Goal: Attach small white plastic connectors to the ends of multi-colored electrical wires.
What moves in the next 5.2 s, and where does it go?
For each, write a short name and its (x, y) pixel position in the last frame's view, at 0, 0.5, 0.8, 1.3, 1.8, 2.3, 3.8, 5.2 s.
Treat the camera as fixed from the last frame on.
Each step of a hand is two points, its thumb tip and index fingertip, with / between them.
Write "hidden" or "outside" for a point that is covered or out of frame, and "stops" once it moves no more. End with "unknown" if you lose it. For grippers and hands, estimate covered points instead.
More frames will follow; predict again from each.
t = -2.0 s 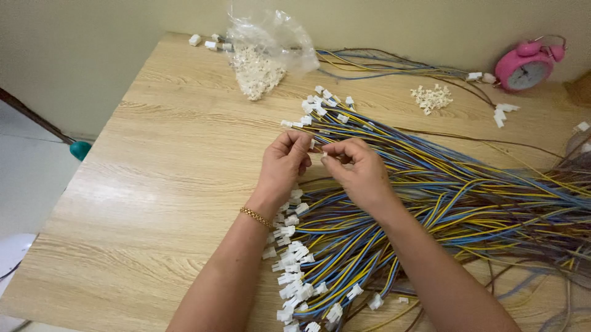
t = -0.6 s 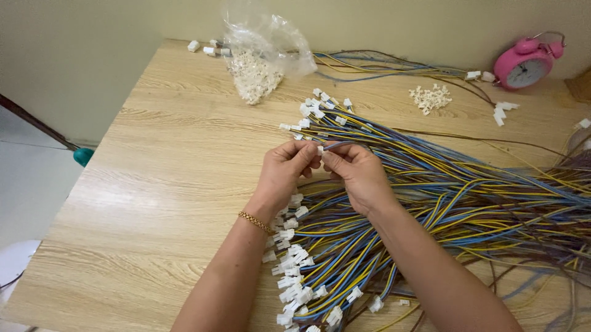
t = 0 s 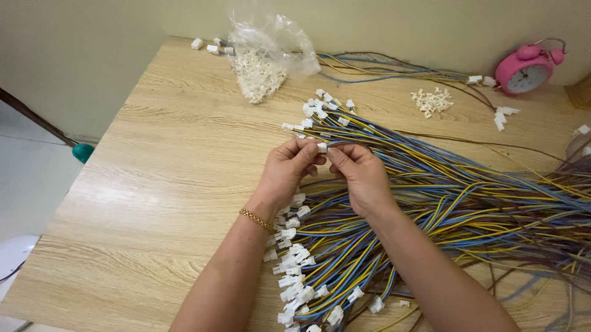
right hand: (334, 152)/(331, 151) (333, 153)/(331, 151) (332, 154)/(330, 155) (328, 156)/(325, 158) (449, 119)/(452, 119) (439, 118)/(446, 118) (329, 150)/(325, 151) (326, 150)/(321, 152)

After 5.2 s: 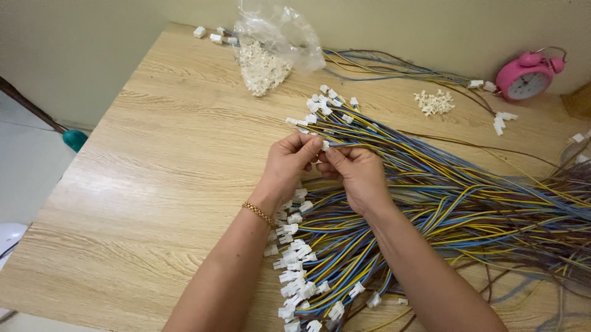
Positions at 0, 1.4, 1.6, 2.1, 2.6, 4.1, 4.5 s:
wire harness with white connector: hidden (312, 151) (315, 151) (315, 144) (321, 143) (328, 156) (334, 147)
left hand: (318, 141)/(321, 145) (323, 157)/(323, 151) (321, 158)/(321, 148) (311, 145)/(321, 139) (317, 142)/(325, 139) (326, 159)/(328, 152) (331, 151)/(334, 142)
right hand: (331, 149)/(325, 151) (432, 124)/(440, 122) (431, 121)/(439, 122) (416, 108)/(415, 100) (345, 155)/(332, 154) (356, 166)/(349, 165) (346, 155)/(341, 152)

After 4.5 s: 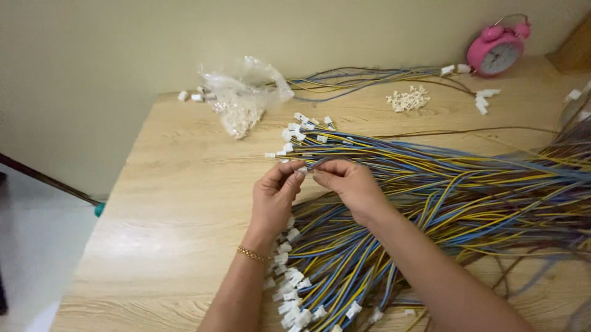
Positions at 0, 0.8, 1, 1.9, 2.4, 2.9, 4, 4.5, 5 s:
wire harness with white connector: (304, 170) (299, 174) (297, 176) (302, 175) (300, 175) (296, 171) (288, 170) (293, 171) (298, 174)
left hand: (301, 175)/(303, 165) (296, 177)/(301, 170) (295, 179)/(300, 171) (300, 178)/(304, 172) (298, 178)/(301, 172) (293, 174)/(297, 165) (286, 170)/(292, 163) (289, 173)/(294, 164) (294, 176)/(297, 167)
right hand: (316, 174)/(313, 172) (311, 176)/(306, 171) (310, 176)/(307, 171) (311, 176)/(311, 177) (344, 171)/(348, 169) (403, 113)/(406, 106) (316, 172)/(311, 165) (310, 175)/(305, 176) (309, 176)/(307, 179)

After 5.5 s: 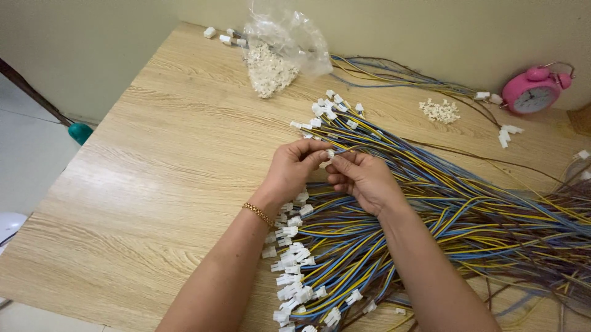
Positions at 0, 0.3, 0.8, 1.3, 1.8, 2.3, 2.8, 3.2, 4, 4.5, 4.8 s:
wire harness with white connector: (331, 154) (334, 155) (330, 153) (326, 160) (301, 190) stops
wire harness with white connector: hidden hidden hidden hidden hidden hidden (310, 127) (307, 145) (315, 152) (312, 149) (309, 146)
left hand: (327, 155)/(331, 149) (328, 156)/(332, 150) (323, 153)/(328, 147) (318, 157)/(323, 153) (304, 153)/(306, 148) (307, 131)/(304, 117) (322, 130)/(319, 121) (303, 145)/(305, 145) (314, 152)/(316, 147) (306, 148)/(310, 147) (304, 143)/(309, 144)
right hand: (338, 158)/(333, 161) (339, 157)/(335, 163) (341, 157)/(335, 162) (334, 163)/(329, 170) (339, 185)/(339, 178) (460, 130)/(459, 128) (432, 127)/(436, 124) (422, 119)/(431, 121) (440, 131)/(442, 127) (435, 123)/(436, 125) (421, 117)/(422, 114)

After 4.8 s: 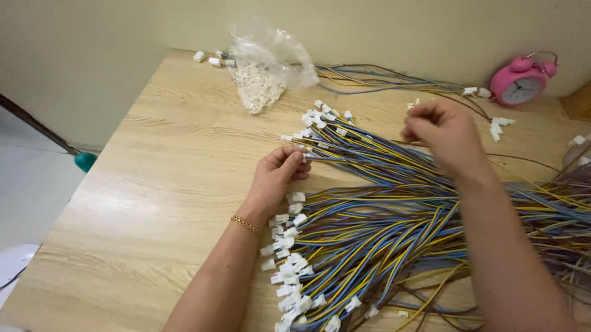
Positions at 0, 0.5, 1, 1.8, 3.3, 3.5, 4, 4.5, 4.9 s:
wire harness with white connector: (305, 157) (308, 156) (312, 156) (321, 158) (320, 160) (324, 163) (311, 161) (311, 161) (306, 156)
left hand: (299, 154)/(304, 155) (302, 152)/(305, 156) (307, 153)/(310, 155) (311, 156)/(312, 161) (313, 160)/(315, 162) (314, 163)/(317, 164) (303, 159)/(305, 162) (303, 160)/(306, 161) (297, 153)/(303, 151)
right hand: (412, 120)/(413, 117) (327, 164)/(319, 157) (324, 167)/(321, 163) (325, 161)/(321, 155) (324, 166)/(322, 162) (326, 169)/(323, 164) (450, 132)/(454, 130) (448, 124)/(449, 129) (389, 129)/(381, 127)

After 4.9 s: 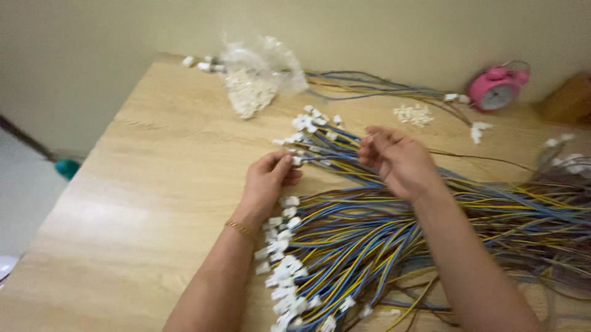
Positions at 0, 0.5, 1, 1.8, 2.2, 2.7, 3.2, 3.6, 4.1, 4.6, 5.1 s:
wire harness with white connector: (297, 160) (298, 159) (304, 165) (307, 166) (302, 164) (305, 169) (286, 198) stops
wire harness with white connector: hidden hidden hidden hidden hidden hidden hidden hidden (292, 156) (282, 165) (286, 164)
small white plastic clip: (369, 138) (297, 170) (301, 173) (303, 174) hidden hidden hidden hidden hidden hidden hidden
left hand: (288, 158)/(294, 156) (290, 157)/(296, 156) (298, 162)/(302, 161) (301, 164)/(304, 163) (295, 161)/(300, 160) (299, 165)/(303, 164) (281, 181)/(283, 182) (286, 146)/(281, 125) (292, 149)/(285, 147) (279, 164)/(280, 162) (280, 165)/(282, 159)
right hand: (379, 134)/(371, 131) (307, 176)/(301, 173) (313, 171)/(306, 168) (312, 169)/(309, 173) (313, 168)/(305, 167) (313, 171)/(306, 172) (395, 144)/(390, 142) (431, 144)/(429, 143) (425, 140)/(427, 136) (416, 141)/(420, 137) (408, 130)/(411, 135)

